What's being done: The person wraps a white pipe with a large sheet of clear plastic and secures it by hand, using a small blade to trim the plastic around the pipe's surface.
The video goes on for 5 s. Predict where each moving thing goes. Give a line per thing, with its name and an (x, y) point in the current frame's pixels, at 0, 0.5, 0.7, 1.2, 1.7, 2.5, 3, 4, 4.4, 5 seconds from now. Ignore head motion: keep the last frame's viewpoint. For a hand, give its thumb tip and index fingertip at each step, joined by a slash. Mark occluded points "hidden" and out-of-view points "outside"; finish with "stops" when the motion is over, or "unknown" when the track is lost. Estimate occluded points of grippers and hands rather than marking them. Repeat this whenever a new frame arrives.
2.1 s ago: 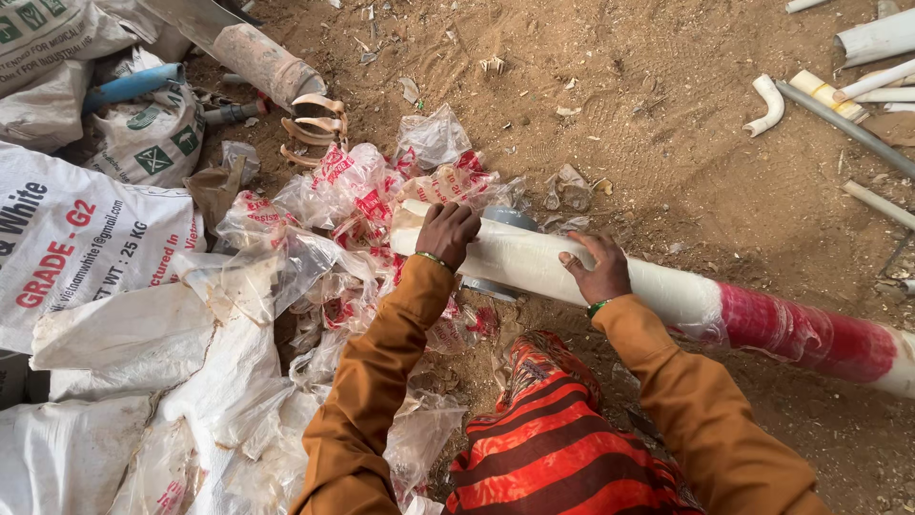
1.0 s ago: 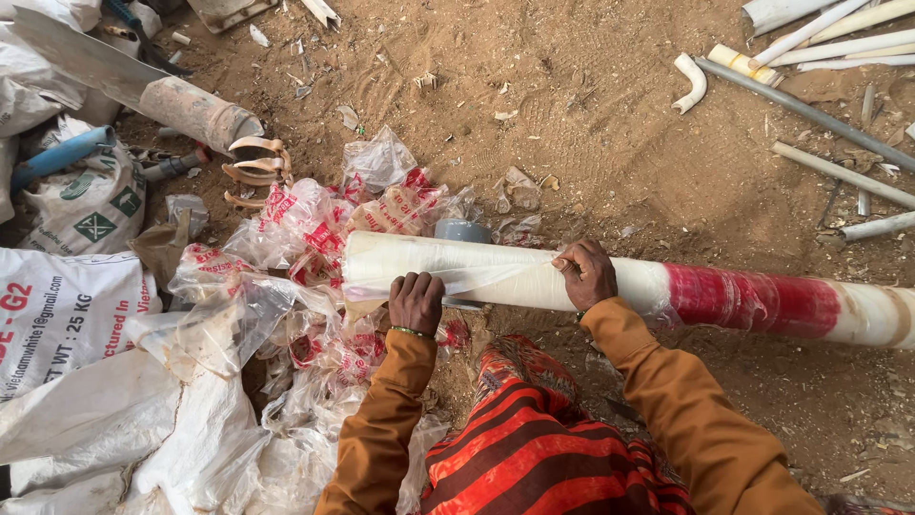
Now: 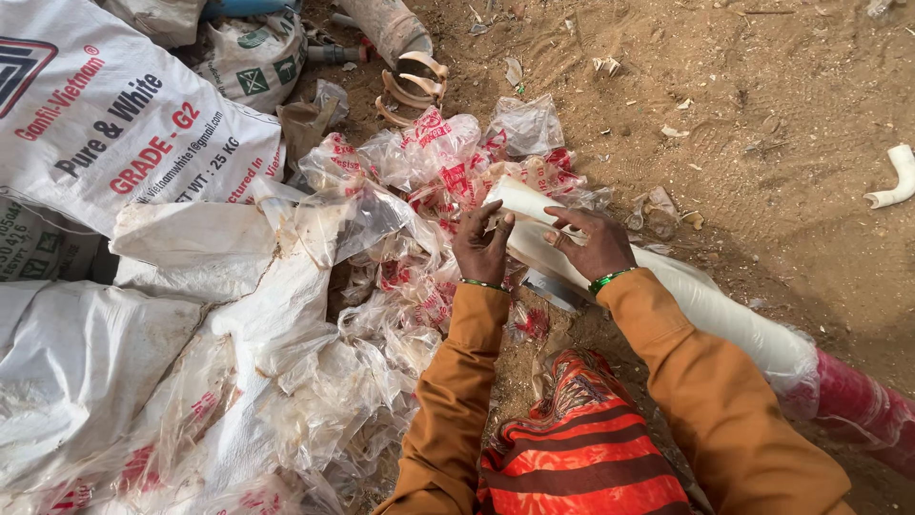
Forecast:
white pipe with red band: (722, 326) (709, 315) (708, 313) (706, 308) (712, 303) (721, 311) (732, 316) (716, 321) stops
left hand: (511, 219)/(500, 207) (510, 206)/(496, 188) (509, 206)/(506, 198) (510, 207)/(504, 192) (523, 218)/(485, 186) (521, 229)/(528, 248) (513, 298)/(513, 312) (509, 258)/(511, 250) (510, 243)/(515, 242) (518, 243)/(523, 243)
right hand: (551, 238)/(554, 215) (543, 235)/(540, 216) (532, 227)/(539, 215) (526, 213)/(528, 205) (528, 204)/(527, 209) (538, 211)/(534, 212) (541, 190)/(540, 197) (520, 264)/(518, 246) (527, 250)/(527, 244) (527, 233)/(530, 237)

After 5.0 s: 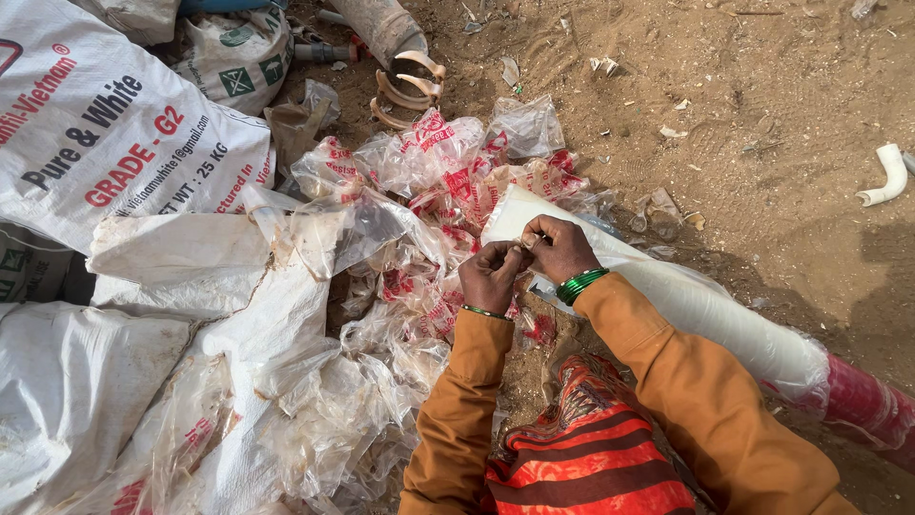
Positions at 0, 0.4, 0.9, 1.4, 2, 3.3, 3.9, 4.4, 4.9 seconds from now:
white pipe with red band: (715, 322) (715, 322) (779, 345) (839, 389) (843, 398) (819, 371) (829, 360) (803, 366) (809, 369)
small blade: hidden hidden (702, 492) (702, 492) (702, 492) (735, 308) (713, 308) (731, 315) (766, 378)
clear plastic sheet: (532, 255) (535, 256) (535, 244) (536, 256) (558, 262) (573, 256) (585, 247) (573, 252) (551, 250)
left hand: (516, 247)/(521, 247) (513, 253)/(517, 251) (608, 291)/(612, 240) (705, 332)/(698, 279) (710, 318)/(702, 300) (719, 308)/(715, 306) (730, 304)/(720, 302) (726, 302)/(716, 301) (726, 307)/(733, 280)
right hand: (524, 236)/(528, 240) (527, 230)/(529, 236) (646, 285)/(673, 256) (689, 315)/(695, 289) (718, 420)/(718, 404) (746, 307)/(756, 312) (717, 315)/(721, 318) (734, 319)/(733, 318) (772, 382)/(769, 380)

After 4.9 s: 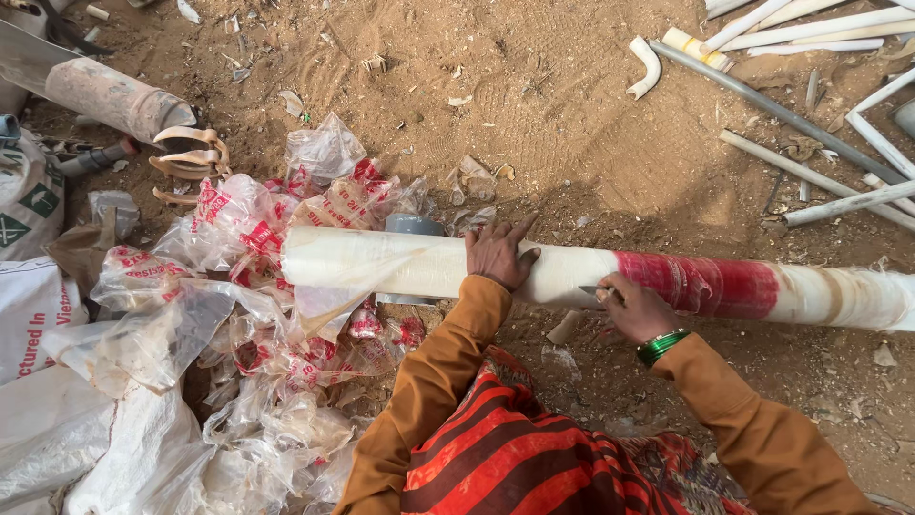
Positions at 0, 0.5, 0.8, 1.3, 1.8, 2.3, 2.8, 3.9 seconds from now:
white pipe with red band: (608, 276) (632, 271) (626, 272) (631, 276) (633, 276) (605, 276) (609, 276) (643, 277)
small blade: (596, 292) (551, 239) (550, 247) (569, 262) (561, 249) (533, 241) (550, 242) (586, 273)
clear plastic sheet: (365, 275) (362, 267) (365, 268) (370, 274) (367, 271) (372, 269) (379, 261) (369, 271)
left hand: (533, 251)/(530, 223) (530, 241)/(529, 240) (527, 236)/(527, 237) (533, 240)/(522, 244) (522, 254)/(519, 246) (524, 263)/(524, 256) (528, 258)/(529, 254) (531, 260)/(525, 241)
right hand: (600, 294)/(602, 291) (553, 247)/(549, 234) (556, 260)/(554, 246) (571, 270)/(577, 252) (554, 256)/(559, 248) (555, 242)/(536, 245) (547, 250)/(544, 244) (589, 277)/(588, 267)

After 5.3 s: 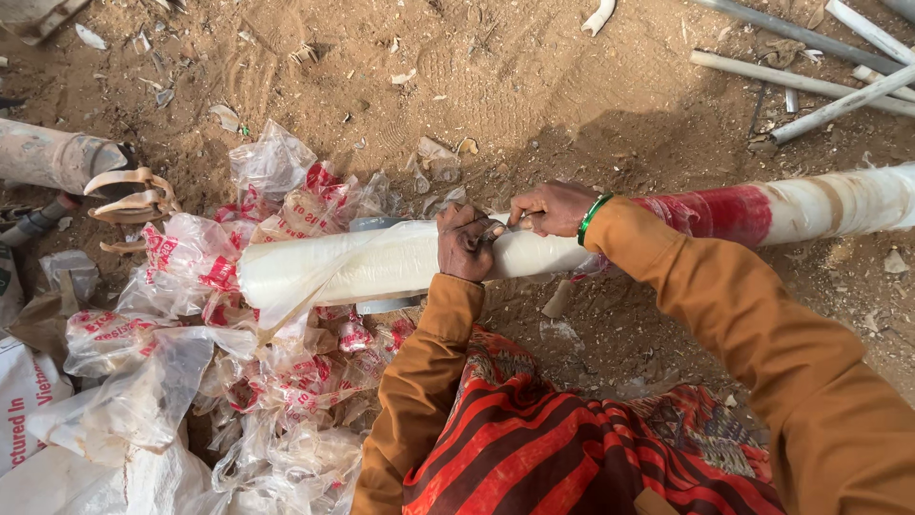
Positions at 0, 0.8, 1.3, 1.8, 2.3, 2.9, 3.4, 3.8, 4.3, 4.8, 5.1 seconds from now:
white pipe with red band: (629, 222) (613, 223) (621, 229) (609, 230) (635, 213) (603, 215) (602, 230) (615, 224) (639, 210) (602, 221) (605, 211)
small blade: (518, 222) (540, 237) (535, 241) (543, 243) (503, 237) (511, 235) (527, 277) (550, 258) (533, 253) (516, 247) (521, 244)
clear plastic sheet: (336, 276) (359, 310) (398, 344) (355, 335) (369, 305) (360, 289) (359, 304) (385, 330) (382, 303) (353, 278) (351, 280)
left hand: (494, 230)/(496, 225) (505, 242)/(498, 224) (495, 259)/(502, 255) (502, 266)/(498, 235) (496, 254)/(495, 249) (499, 247)/(490, 243) (496, 251)/(490, 243) (495, 257)/(500, 245) (494, 260)/(500, 254) (494, 255)/(500, 247) (489, 238)/(494, 229)
right hand: (527, 221)/(516, 219) (540, 243)/(541, 226) (540, 241)/(538, 227) (540, 247)/(537, 237) (522, 226)/(514, 230) (532, 239)/(518, 220) (537, 282)/(539, 271) (553, 263)/(553, 249) (527, 241)/(520, 237) (535, 266)/(529, 247) (530, 283)/(524, 272)

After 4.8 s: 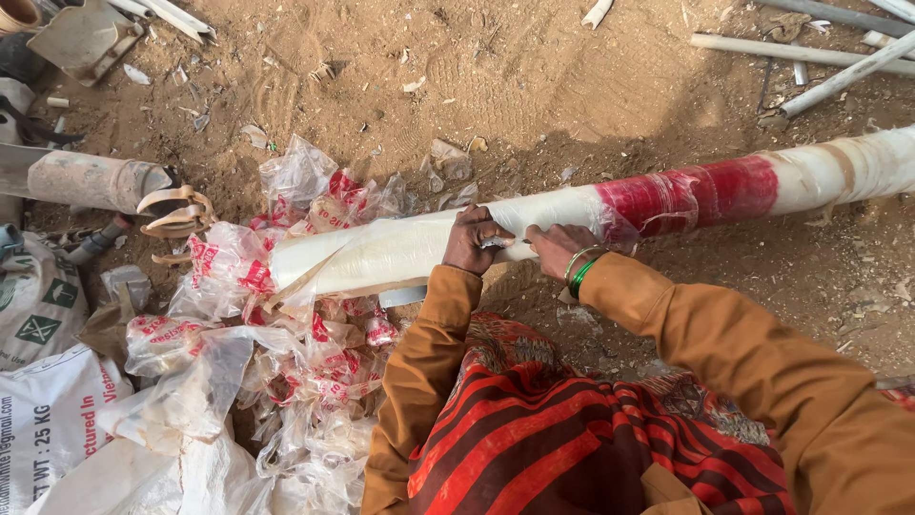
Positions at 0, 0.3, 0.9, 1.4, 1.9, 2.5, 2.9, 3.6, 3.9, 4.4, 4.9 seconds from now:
white pipe with red band: (608, 210) (610, 200) (620, 213) (627, 199) (631, 200) (612, 208) (629, 212) (622, 216) (626, 220) (632, 232) (611, 224)
small blade: (526, 242) (530, 239) (539, 232) (542, 208) hidden hidden hidden (568, 224) (567, 224) (567, 232) (577, 212)
clear plastic sheet: (360, 257) (358, 249) (378, 265) (418, 273) (388, 373) (315, 407) stops
left hand: (504, 250)/(509, 242) (499, 234)/(503, 224) (512, 254)/(514, 235) (502, 303)/(506, 296) (448, 418)/(446, 414) outside (207, 477)/(106, 474) (420, 303)/(391, 284) (417, 302)/(419, 284) (422, 317)/(422, 305) (421, 262)/(416, 260)
right hand: (545, 259)/(538, 241) (543, 277)/(537, 267) (529, 247)/(527, 211) (536, 231)/(533, 199) (542, 217)/(549, 190) (548, 224)/(556, 188) (564, 228)/(561, 189) (575, 260)/(563, 194) (578, 270)/(567, 208) (584, 277)/(562, 217) (579, 251)/(568, 202)

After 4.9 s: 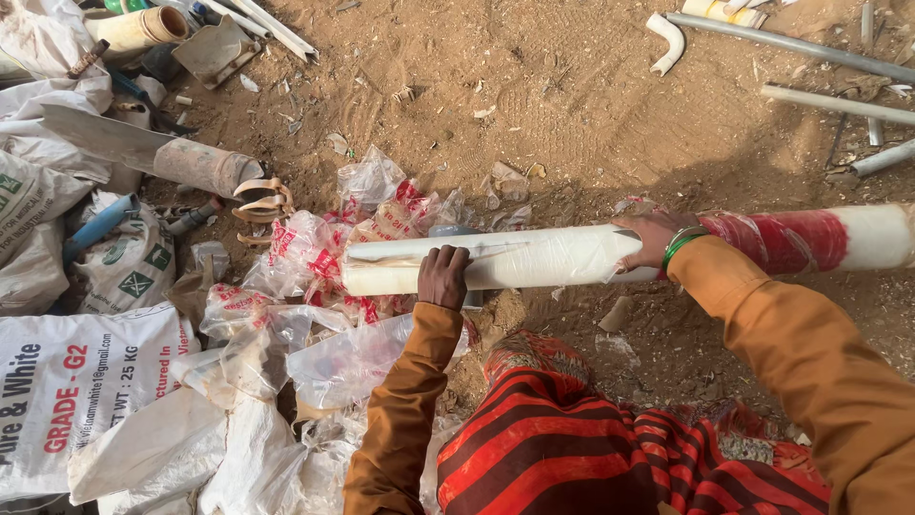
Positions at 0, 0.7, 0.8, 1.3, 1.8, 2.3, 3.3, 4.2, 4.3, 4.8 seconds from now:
white pipe with red band: (658, 246) (679, 253) (678, 250) (646, 258) (586, 251) (572, 250) (579, 251) (607, 252) (612, 257) (622, 261)
small blade: (626, 233) (642, 254) (637, 256) (603, 241) hidden hidden hidden hidden hidden hidden
left hand: (469, 256)/(464, 253) (539, 246)/(535, 243) (542, 245)/(540, 241) (540, 264)/(540, 258) (404, 278)/(390, 255) (365, 281)/(365, 277) (362, 259)/(361, 257) (427, 264)/(423, 262) (421, 265)/(420, 261) (439, 305)/(439, 296)
right hand: (623, 271)/(619, 223) (640, 262)/(654, 250) (632, 275)/(636, 268) (585, 249)/(602, 230) (577, 277)/(589, 226) (577, 267)/(590, 221) (572, 268)/(584, 219) (581, 272)/(596, 228) (579, 272)/(594, 227) (572, 273)/(588, 226)

